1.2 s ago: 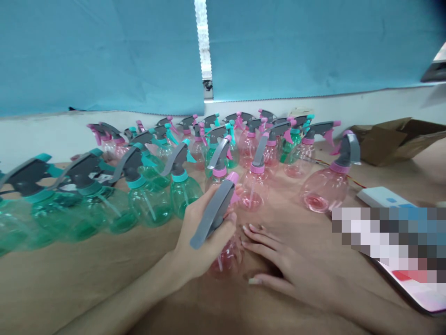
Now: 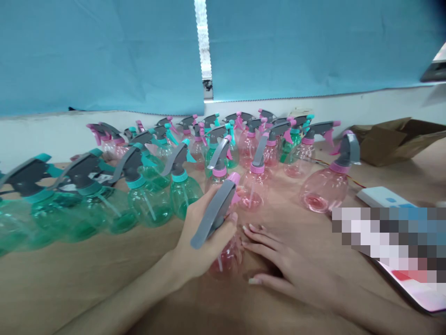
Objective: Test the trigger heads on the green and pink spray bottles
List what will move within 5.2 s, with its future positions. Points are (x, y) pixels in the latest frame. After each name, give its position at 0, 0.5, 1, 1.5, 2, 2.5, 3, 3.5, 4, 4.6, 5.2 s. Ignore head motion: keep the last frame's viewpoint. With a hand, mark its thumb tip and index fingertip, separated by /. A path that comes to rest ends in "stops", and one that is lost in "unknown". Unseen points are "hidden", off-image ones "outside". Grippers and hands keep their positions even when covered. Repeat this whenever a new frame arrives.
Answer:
pink spray bottle with grey trigger: (222, 239) (222, 240) (222, 239) (222, 239) (222, 240) (222, 240) (222, 240) (221, 241) (222, 239) (254, 246) (300, 207)
left hand: (232, 217)/(230, 213) (230, 223)/(225, 219) (230, 218)/(225, 215) (232, 217)/(230, 213) (232, 217)/(233, 212) (232, 218)/(233, 213) (231, 216)/(233, 212) (228, 218)/(222, 221) (228, 214)/(227, 212) (263, 213)/(262, 213) (319, 209)/(297, 168)

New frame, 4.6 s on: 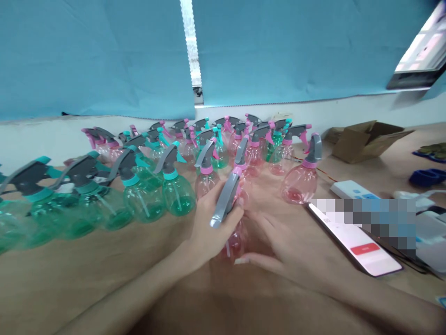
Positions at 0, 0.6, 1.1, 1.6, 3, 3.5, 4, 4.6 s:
pink spray bottle with grey trigger: (230, 228) (272, 198) (273, 177) (267, 175) stops
pink spray bottle with grey trigger: (305, 176) (305, 176) (305, 176) (305, 176) (304, 173) (276, 198) (228, 242) (186, 234)
left hand: (239, 203)/(238, 202) (283, 197)/(268, 165) (250, 237)/(252, 218) (254, 227)/(258, 215) (263, 236)/(267, 225) (263, 224)/(250, 190) (241, 214)/(237, 196) (193, 211)/(194, 211)
right hand: (240, 259)/(235, 216) (268, 212)/(271, 189) (274, 187)/(279, 172) (269, 181)/(275, 169) (295, 176)/(301, 161) unknown

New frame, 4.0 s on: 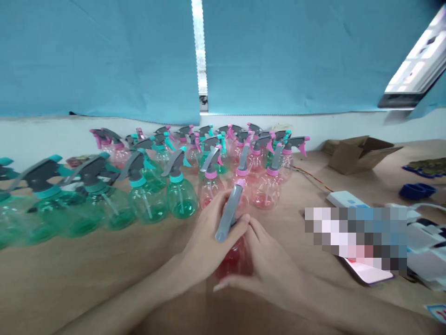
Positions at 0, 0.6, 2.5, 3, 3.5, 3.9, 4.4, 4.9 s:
pink spray bottle with grey trigger: (232, 244) (194, 235) (202, 230) (206, 230) (202, 232) (203, 232) (204, 233) (204, 236)
left hand: (245, 217)/(241, 200) (200, 213)/(200, 213) (213, 218)/(216, 209) (216, 221)/(217, 209) (212, 219)/(208, 214) (214, 220)/(216, 210) (217, 218)/(221, 209) (221, 220)/(223, 205)
right hand: (215, 291)/(223, 230) (235, 282)/(227, 231) (235, 264)/(228, 234) (235, 264)/(229, 234) unknown

